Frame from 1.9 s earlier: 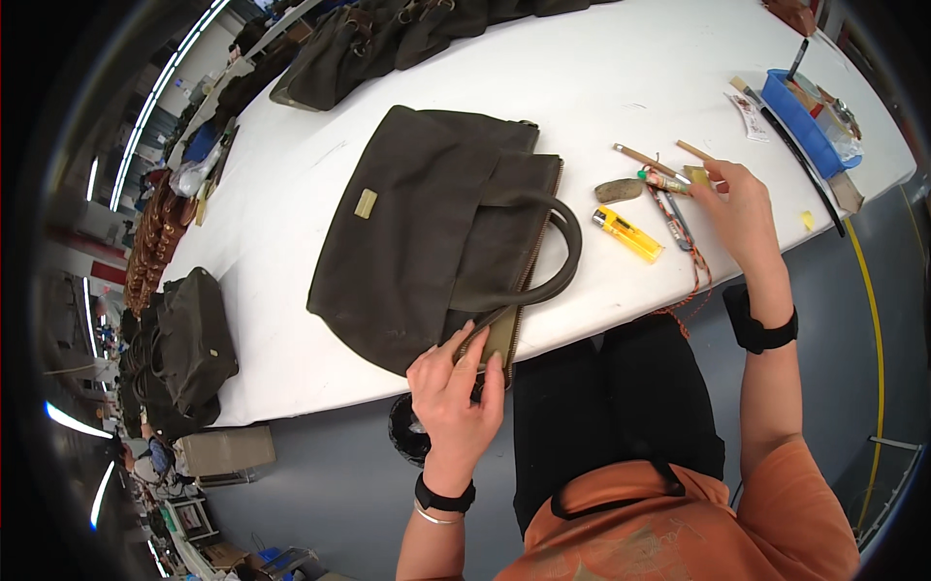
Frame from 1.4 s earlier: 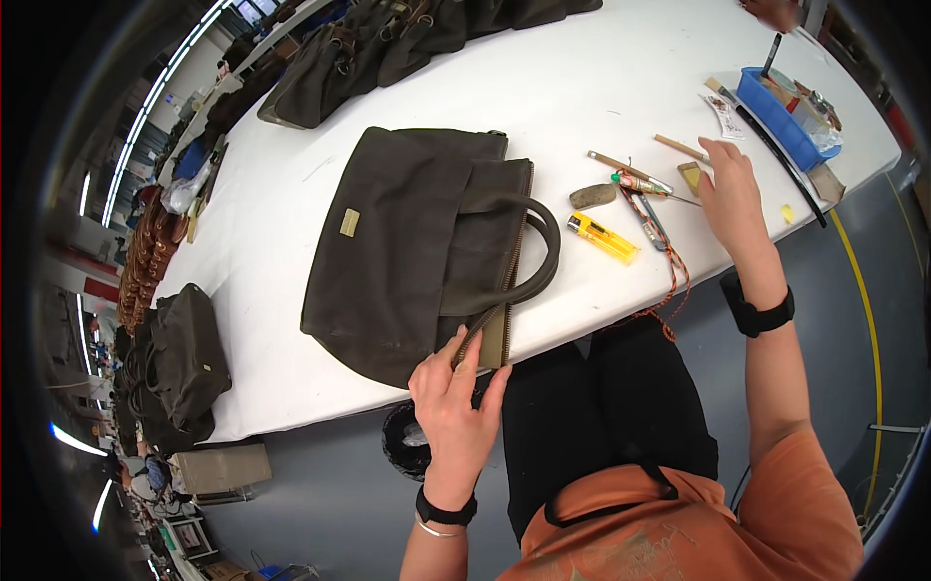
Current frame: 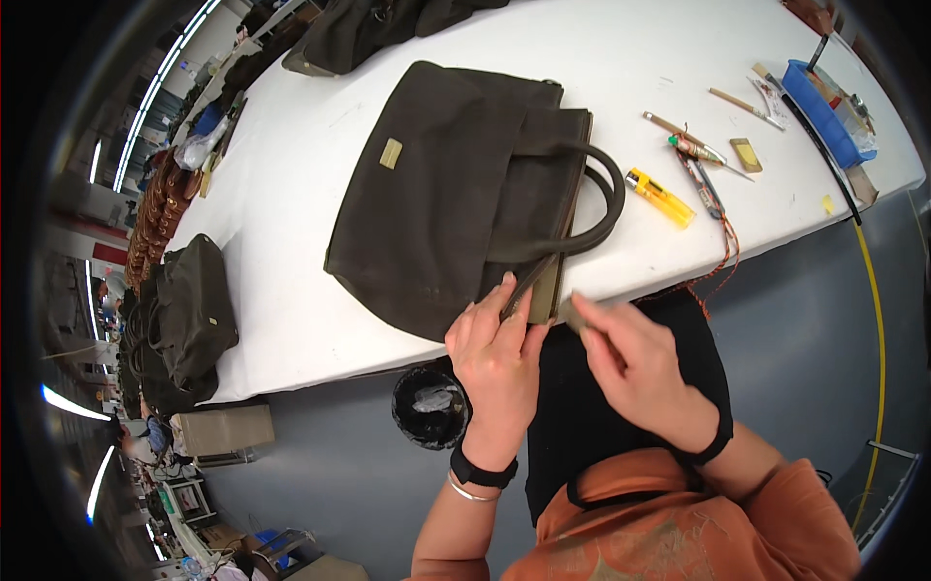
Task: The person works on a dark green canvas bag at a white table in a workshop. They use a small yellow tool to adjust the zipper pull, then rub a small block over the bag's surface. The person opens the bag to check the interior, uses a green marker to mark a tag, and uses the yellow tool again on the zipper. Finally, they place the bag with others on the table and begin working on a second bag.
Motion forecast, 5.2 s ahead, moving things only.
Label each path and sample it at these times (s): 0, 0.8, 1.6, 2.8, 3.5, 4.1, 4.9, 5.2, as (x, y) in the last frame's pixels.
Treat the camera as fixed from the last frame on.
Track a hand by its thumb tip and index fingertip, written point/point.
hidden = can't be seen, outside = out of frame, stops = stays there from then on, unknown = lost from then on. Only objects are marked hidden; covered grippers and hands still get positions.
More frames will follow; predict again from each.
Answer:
dark green canvas bag: (458, 196) (461, 197) (457, 202) (461, 201) (412, 240) (406, 258) (408, 263) (409, 269)
gray-brown rubbing block: (573, 312) (561, 297) (556, 291) (560, 311) (646, 314) (580, 205) (577, 195) (598, 191)
left hand: (541, 325)/(527, 286) (539, 323)/(527, 286) (540, 323)/(530, 289) (541, 323)/(533, 289) (385, 341)/(385, 331) (358, 348)/(364, 337) (353, 359)/(342, 338) (336, 359)/(336, 331)
right hand: (587, 339)/(578, 299) (572, 329)/(567, 287) (557, 318)/(566, 277) (557, 333)/(565, 299) (660, 298)/(640, 264) (531, 204)/(532, 210) (526, 196)/(536, 216) (544, 186)/(553, 205)

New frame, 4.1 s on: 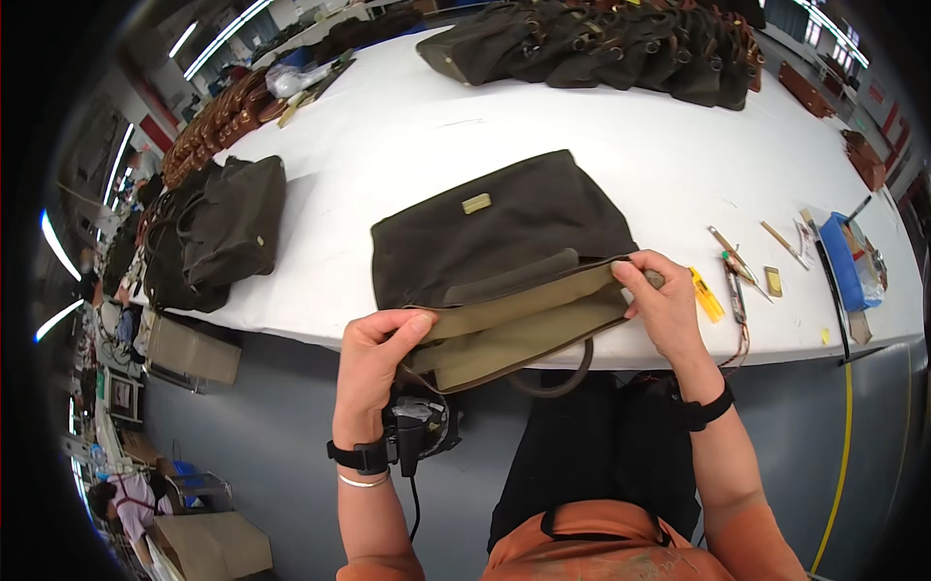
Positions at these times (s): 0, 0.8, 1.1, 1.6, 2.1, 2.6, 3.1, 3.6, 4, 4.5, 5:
dark green canvas bag: (505, 264) (503, 269) (507, 274) (537, 267) (545, 251) (550, 247) (548, 236) (549, 238) (533, 247) (507, 228) (508, 232)
gray-brown rubbing block: (653, 277) (653, 269) (670, 272) (725, 291) (649, 311) (557, 333) (535, 297) (552, 324) (617, 346) (671, 310) (661, 303)
left hand: (427, 322)/(433, 315) (415, 330)/(410, 308) (407, 323)/(414, 299) (488, 335)/(491, 305) (517, 332)/(517, 302) (534, 328)/(528, 293) (535, 334)/(524, 294) (541, 333)/(531, 294) (522, 319)/(513, 283) (447, 321)/(449, 294) (544, 347)/(537, 330)
right hand: (617, 263)/(611, 269) (614, 256)/(611, 275) (632, 254)/(627, 271) (699, 256)/(689, 256) (580, 344)/(565, 331) (565, 343)/(563, 316) (542, 308)/(545, 289) (562, 328)/(561, 312) (629, 338)/(634, 316) (674, 298)/(679, 282) (666, 290)/(672, 280)

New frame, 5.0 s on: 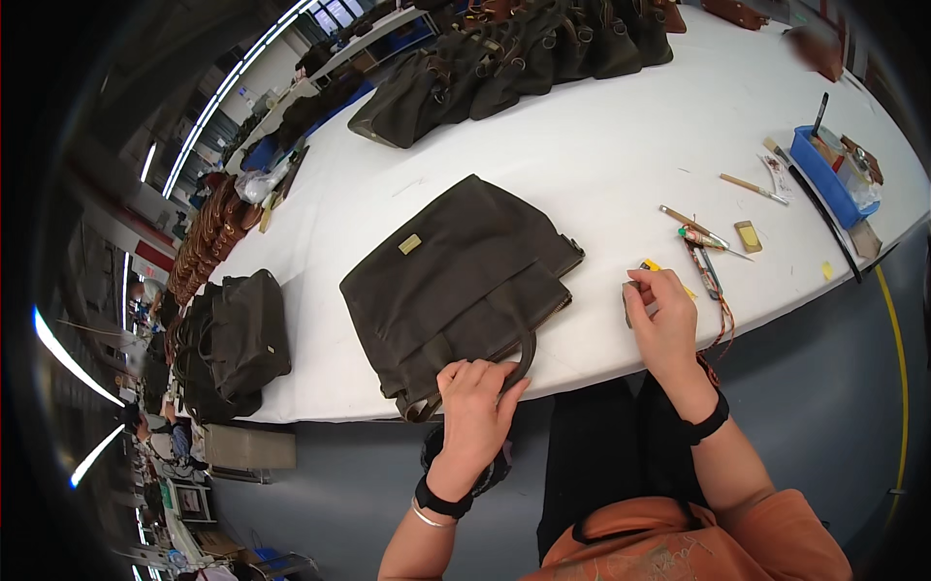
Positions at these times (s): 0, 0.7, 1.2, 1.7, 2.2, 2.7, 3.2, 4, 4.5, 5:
dark green canvas bag: (458, 290) (451, 290) (438, 249) (418, 191) (298, 166) (339, 173) (356, 142) stops
gray-brown rubbing block: (630, 304) (651, 275) (647, 257) (641, 245) (621, 239) stops
left hand: (523, 382)/(511, 369) (451, 382)/(434, 385) (397, 317)/(383, 334) (354, 218)/(329, 231) (258, 153)/(269, 162) (322, 120)/(325, 124) (386, 89)/(380, 97) (359, 144)/(364, 149) (359, 239)/(358, 241) (307, 183)/(310, 180)
right hand: (630, 290)/(634, 277) (653, 281)/(652, 257) (644, 310)/(642, 282) (651, 321)/(654, 272) (652, 302)/(660, 259) (659, 295)/(668, 261) (656, 274)/(665, 258) (673, 276)/(682, 251) (673, 271)/(681, 243) (671, 260)/(677, 236)

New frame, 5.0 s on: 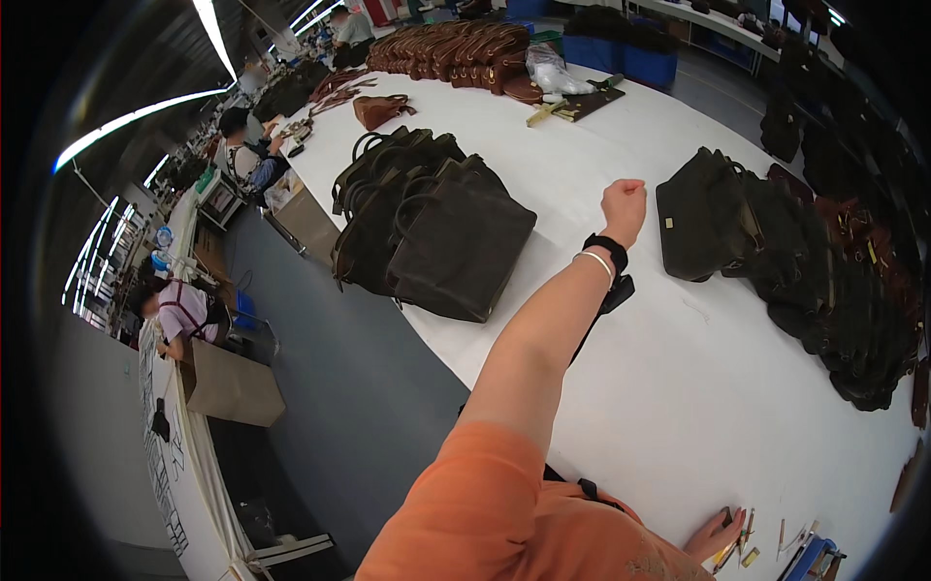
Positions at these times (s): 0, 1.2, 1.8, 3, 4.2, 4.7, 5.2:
dark green canvas bag: (461, 243) (477, 245) (613, 272) (711, 395) (679, 416) (717, 428) (710, 428)
left hand: (639, 191)/(640, 187) (418, 213)/(409, 202) (610, 219)/(608, 206) (694, 309)/(712, 311) (688, 347)/(674, 332) (717, 450)/(714, 436) (699, 454)/(708, 444)
right hand: (724, 515)/(740, 508) (721, 504)/(738, 494) (719, 448)/(733, 433) (696, 486)/(692, 488) (717, 499)/(705, 511) (720, 507)/(710, 516) (707, 478)/(695, 490)

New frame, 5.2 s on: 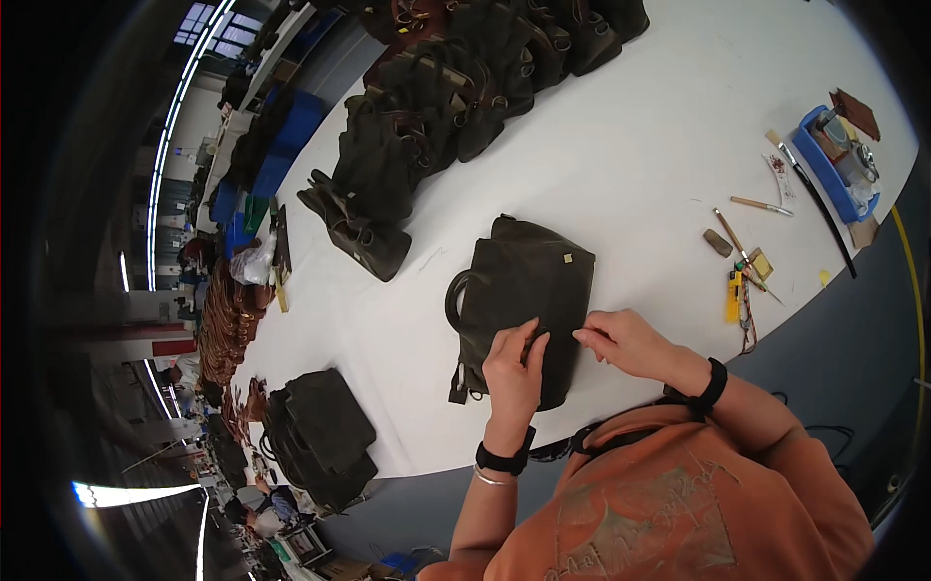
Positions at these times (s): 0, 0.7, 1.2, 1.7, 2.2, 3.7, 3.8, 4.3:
dark green canvas bag: (525, 308) (521, 317) (516, 321) (484, 343) (515, 312) (506, 248) (509, 249) (452, 223)
left hand: (542, 336)/(535, 323) (431, 411)/(434, 424) (544, 394)/(491, 373) (395, 383)/(387, 353) (396, 341)/(416, 308) (454, 276)/(431, 268) (460, 281)/(435, 275) (389, 300)/(407, 271)
right hand: (576, 334)/(593, 345) (608, 315)/(610, 320) (567, 237)/(560, 230) (587, 242)/(544, 232) (606, 240)/(599, 197) (569, 169)/(576, 172) (563, 182)/(570, 179) (516, 164)/(505, 140)

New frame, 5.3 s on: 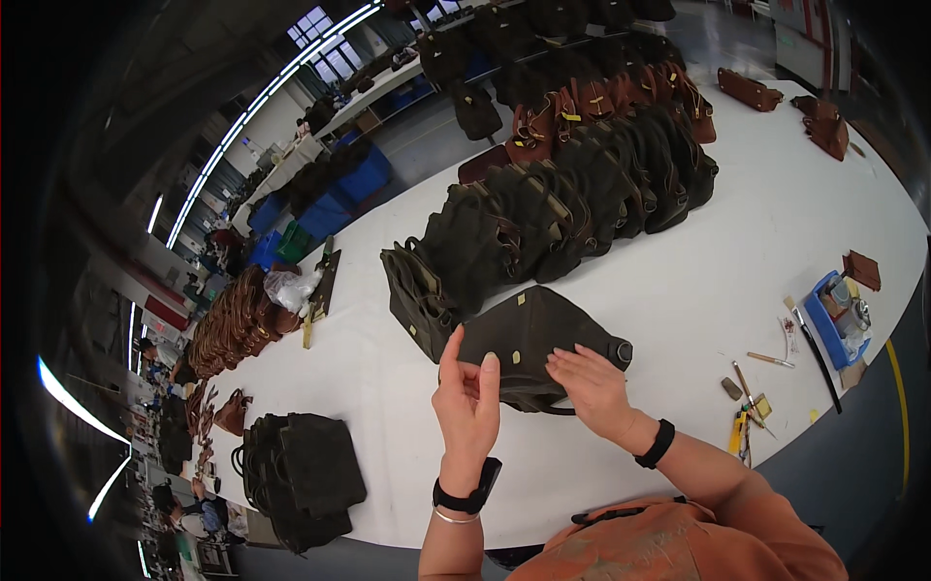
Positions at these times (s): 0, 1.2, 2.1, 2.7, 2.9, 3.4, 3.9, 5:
dark green canvas bag: (535, 346) (570, 417) (573, 418) (580, 401) (580, 402) (579, 399) (581, 401) (584, 407)
small yellow block: (762, 407) hidden (782, 379) (637, 433) (631, 437) (631, 431) (632, 429) (642, 393)
left hand: (495, 359)/(461, 331) (598, 433)/(590, 403) (612, 433)/(611, 398) (602, 409)/(583, 377) (604, 409)/(587, 377) (612, 410)/(596, 381) (608, 413)/(594, 385) (600, 419)/(557, 378)
right hand: (563, 377)/(551, 367) (758, 399)/(764, 392) (782, 371)/(787, 372) (626, 425)/(631, 434) (622, 429)/(631, 441) (626, 414)/(637, 424) (622, 421)/(634, 428) (631, 393)/(633, 392)

